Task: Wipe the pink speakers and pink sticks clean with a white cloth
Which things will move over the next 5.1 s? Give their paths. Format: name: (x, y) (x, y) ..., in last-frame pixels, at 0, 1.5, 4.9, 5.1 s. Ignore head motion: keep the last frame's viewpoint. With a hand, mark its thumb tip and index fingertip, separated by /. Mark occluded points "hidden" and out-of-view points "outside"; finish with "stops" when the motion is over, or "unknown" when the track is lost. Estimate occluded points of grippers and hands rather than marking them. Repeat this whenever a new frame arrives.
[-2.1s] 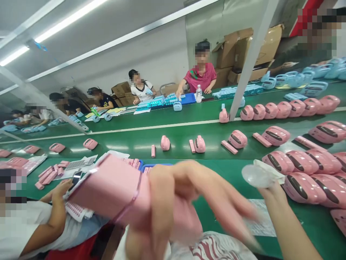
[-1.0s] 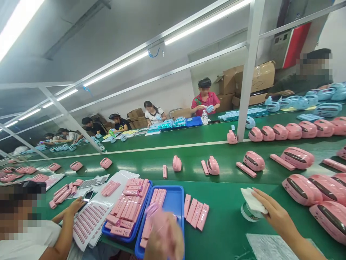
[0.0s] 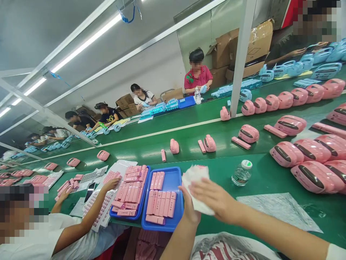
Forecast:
white cloth: (197, 186) (206, 204) (192, 181) (197, 179)
pink stick: hidden hidden (151, 185) (162, 184)
left hand: (181, 186)/(201, 175) (189, 178)/(211, 182) (170, 173)/(195, 177) (178, 173)/(196, 192)
right hand: (207, 203)/(192, 190) (212, 216)/(198, 206) (191, 195)/(185, 182) (194, 187)/(189, 193)

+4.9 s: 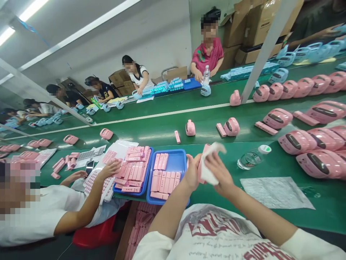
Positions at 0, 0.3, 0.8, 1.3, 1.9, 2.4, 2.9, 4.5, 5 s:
white cloth: (211, 162) (216, 160) (209, 160) (216, 170) (225, 181) (210, 164) (199, 181) (268, 149) (280, 143)
pink stick: (203, 163) (207, 163) (215, 182) (210, 167) stops
pink stick: hidden hidden hidden hidden (160, 196) (193, 179) hidden (199, 178) (200, 181)
left hand: (188, 152)/(214, 158) (193, 154)/(213, 172) (213, 168)/(216, 170) (212, 174)/(216, 167) (159, 184)/(155, 177) (190, 171)/(192, 168) (183, 168)/(202, 167) (196, 168)/(203, 172) (197, 169)/(206, 173)
right hand: (210, 175)/(201, 163) (214, 168)/(205, 174) (215, 170)/(209, 162) unknown

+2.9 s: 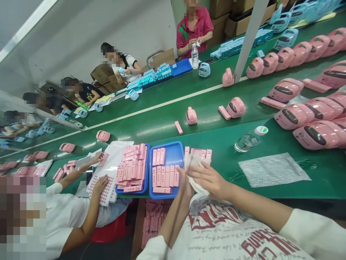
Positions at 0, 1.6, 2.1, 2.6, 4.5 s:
white cloth: (196, 176) (264, 131) (276, 121) (316, 136) (200, 165)
clear plastic bottle: (250, 140) (250, 141) (253, 136) (288, 136) (242, 144)
left hand: (177, 165)/(198, 159) (191, 162)/(199, 164) (192, 164)/(202, 165) (190, 163)/(200, 166) (210, 174)/(204, 166)
right hand: (200, 182)/(189, 175) (271, 135)/(262, 125) (270, 120)/(275, 118) (283, 117)/(281, 118) (201, 163)/(197, 166)

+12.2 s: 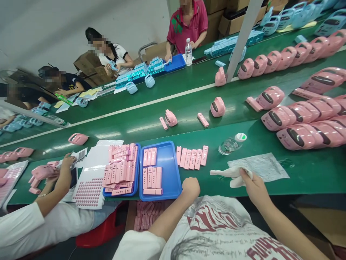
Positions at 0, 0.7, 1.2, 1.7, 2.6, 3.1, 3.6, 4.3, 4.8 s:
white cloth: (234, 175) (217, 150) (219, 142) (207, 160) (245, 174) (247, 170) (235, 151) (213, 140) (181, 165)
pink stick: (189, 172) (190, 172) (190, 176) (201, 166) (212, 156) stops
pink stick: hidden hidden hidden hidden hidden (171, 173) (254, 161) (210, 175) (195, 169)
left hand: (202, 187)/(197, 188) (186, 168)/(191, 169) (187, 169)/(199, 179) unknown
right hand: (240, 170)/(234, 174) (220, 153)/(215, 148) (229, 137)/(219, 133) (210, 179)/(199, 169) (249, 165)/(247, 164) (247, 161)/(244, 160) (243, 150)/(231, 149) (220, 130)/(211, 134) (188, 179)/(177, 172)

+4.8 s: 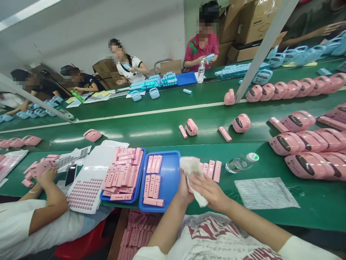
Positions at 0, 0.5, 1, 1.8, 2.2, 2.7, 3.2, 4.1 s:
white cloth: (194, 177) (214, 185) (232, 193) (216, 180) (213, 184) (226, 166) (232, 159) (232, 163)
pink stick: (217, 182) (203, 178) (220, 169) (220, 169) (220, 169) hidden hidden hidden
pink stick: hidden hidden hidden (194, 182) (201, 181) (214, 179) (215, 177) (214, 176)
left hand: (186, 166)/(198, 175) (199, 172)/(203, 177) (191, 175)/(187, 170) (187, 172)/(198, 180) (192, 167)/(211, 169) (205, 166)/(218, 177) (202, 161)/(224, 170) (200, 158)/(222, 171)
right hand: (199, 193)/(190, 183) (215, 183)/(210, 187) (234, 183)/(233, 187) (219, 175)/(215, 172) (211, 194)/(202, 187) (222, 167)/(214, 159) (232, 157)/(222, 151) (231, 179)/(219, 162)

